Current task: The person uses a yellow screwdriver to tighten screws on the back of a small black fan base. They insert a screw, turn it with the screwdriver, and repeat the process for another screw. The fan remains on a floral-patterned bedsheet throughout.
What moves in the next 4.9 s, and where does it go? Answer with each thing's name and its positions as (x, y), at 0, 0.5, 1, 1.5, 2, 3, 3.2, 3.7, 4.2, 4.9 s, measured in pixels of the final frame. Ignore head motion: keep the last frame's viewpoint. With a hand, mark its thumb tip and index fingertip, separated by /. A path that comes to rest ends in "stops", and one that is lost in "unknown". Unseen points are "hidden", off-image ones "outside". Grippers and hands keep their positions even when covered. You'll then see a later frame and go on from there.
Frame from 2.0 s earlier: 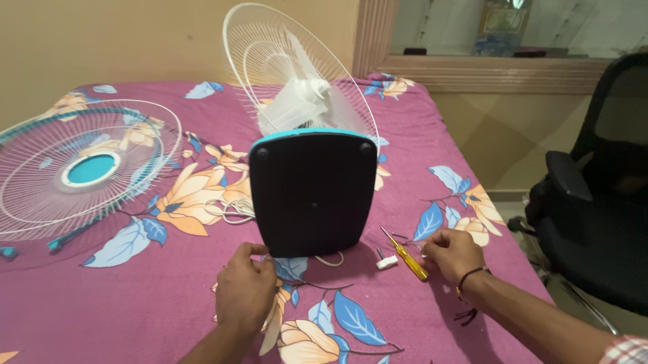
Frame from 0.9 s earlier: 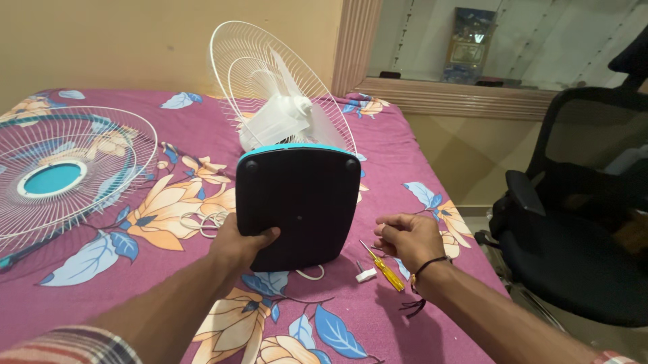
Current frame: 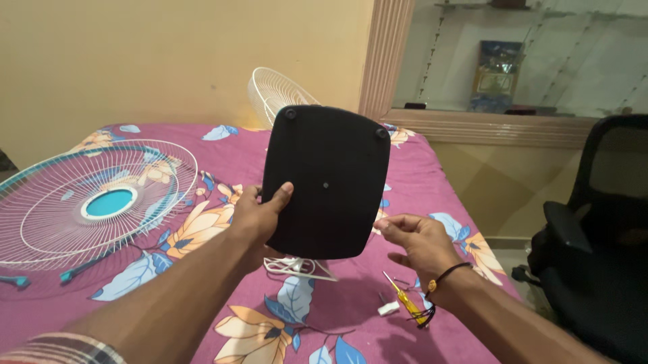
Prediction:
table fan with black base: (326, 182) (310, 132) (293, 109) (290, 105) (294, 101) (295, 98) (295, 99) (307, 103) stops
left hand: (290, 185)/(274, 191) (272, 126)/(264, 146) (249, 107)/(273, 130) (249, 126)/(274, 145) (257, 112)/(282, 136) (253, 109)/(283, 122) (254, 112)/(284, 125) (262, 111)/(290, 130) stops
right hand: (382, 226)/(379, 231) (359, 177)/(356, 183) (332, 144)/(327, 148) (334, 133)/(332, 136) (337, 129)/(331, 130) (286, 136)/(289, 135) (282, 136)/(282, 137) (272, 135)/(268, 136) stops

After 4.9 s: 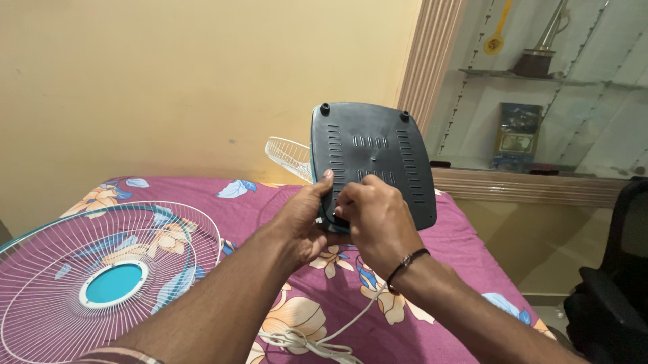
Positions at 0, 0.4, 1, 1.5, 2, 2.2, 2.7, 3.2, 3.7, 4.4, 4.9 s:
table fan with black base: (373, 165) (369, 163) (369, 166) (367, 163) (348, 158) (346, 158) (342, 162) (331, 156) (334, 155) (340, 165) (342, 160)
yellow screwdriver: outside outside outside outside outside outside outside outside outside (512, 285) (375, 228)
small metal screw: hidden hidden hidden (331, 208) (320, 205) (319, 207) hidden hidden hidden (295, 215) (303, 207)
left hand: (326, 172)/(350, 191) (327, 171)/(348, 193) (329, 173)/(345, 195) (325, 168)/(349, 184) (312, 168)/(325, 185) (308, 168)/(324, 182) (297, 175)/(312, 177) (286, 173)/(311, 164) (290, 168)/(316, 170) (294, 177)/(320, 191) (298, 171)/(331, 188)
right hand: (343, 208)/(343, 206) (343, 212)/(336, 206) (335, 214)/(341, 213) (426, 229)/(421, 226) (471, 323)/(468, 325) outside outside outside outside (506, 290)/(499, 282) (377, 229)/(376, 216)

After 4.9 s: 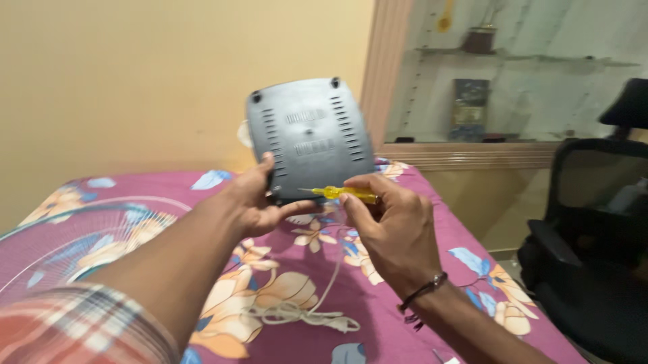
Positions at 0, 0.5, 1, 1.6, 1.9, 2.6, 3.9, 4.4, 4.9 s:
table fan with black base: (309, 140) (322, 148) (320, 145) (324, 150) (324, 151) (325, 149) (327, 147) (328, 153) (328, 155)
yellow screwdriver: (344, 194) (317, 200) (318, 200) (309, 192) (304, 189) (320, 189) (321, 186) (301, 196) (318, 198)
small metal screw: (276, 189) (292, 202) (279, 197) (283, 201) (284, 202) (284, 199) (287, 195) (287, 204) (284, 201)
left hand: (267, 155)/(301, 168) (278, 163)/(317, 179) (276, 163)/(314, 181) (280, 168)/(314, 185) (282, 168)/(313, 184) (281, 164)/(316, 187) (282, 161)/(316, 182) (285, 169)/(314, 192) (280, 164)/(306, 188)
right hand: (346, 196)/(345, 185) (322, 208)/(323, 191) (326, 212)/(327, 193) (309, 198)/(314, 193) (308, 181)/(316, 176) (316, 193)/(321, 184) (318, 189)/(328, 183) (309, 189)/(320, 196) (316, 182)/(316, 200)

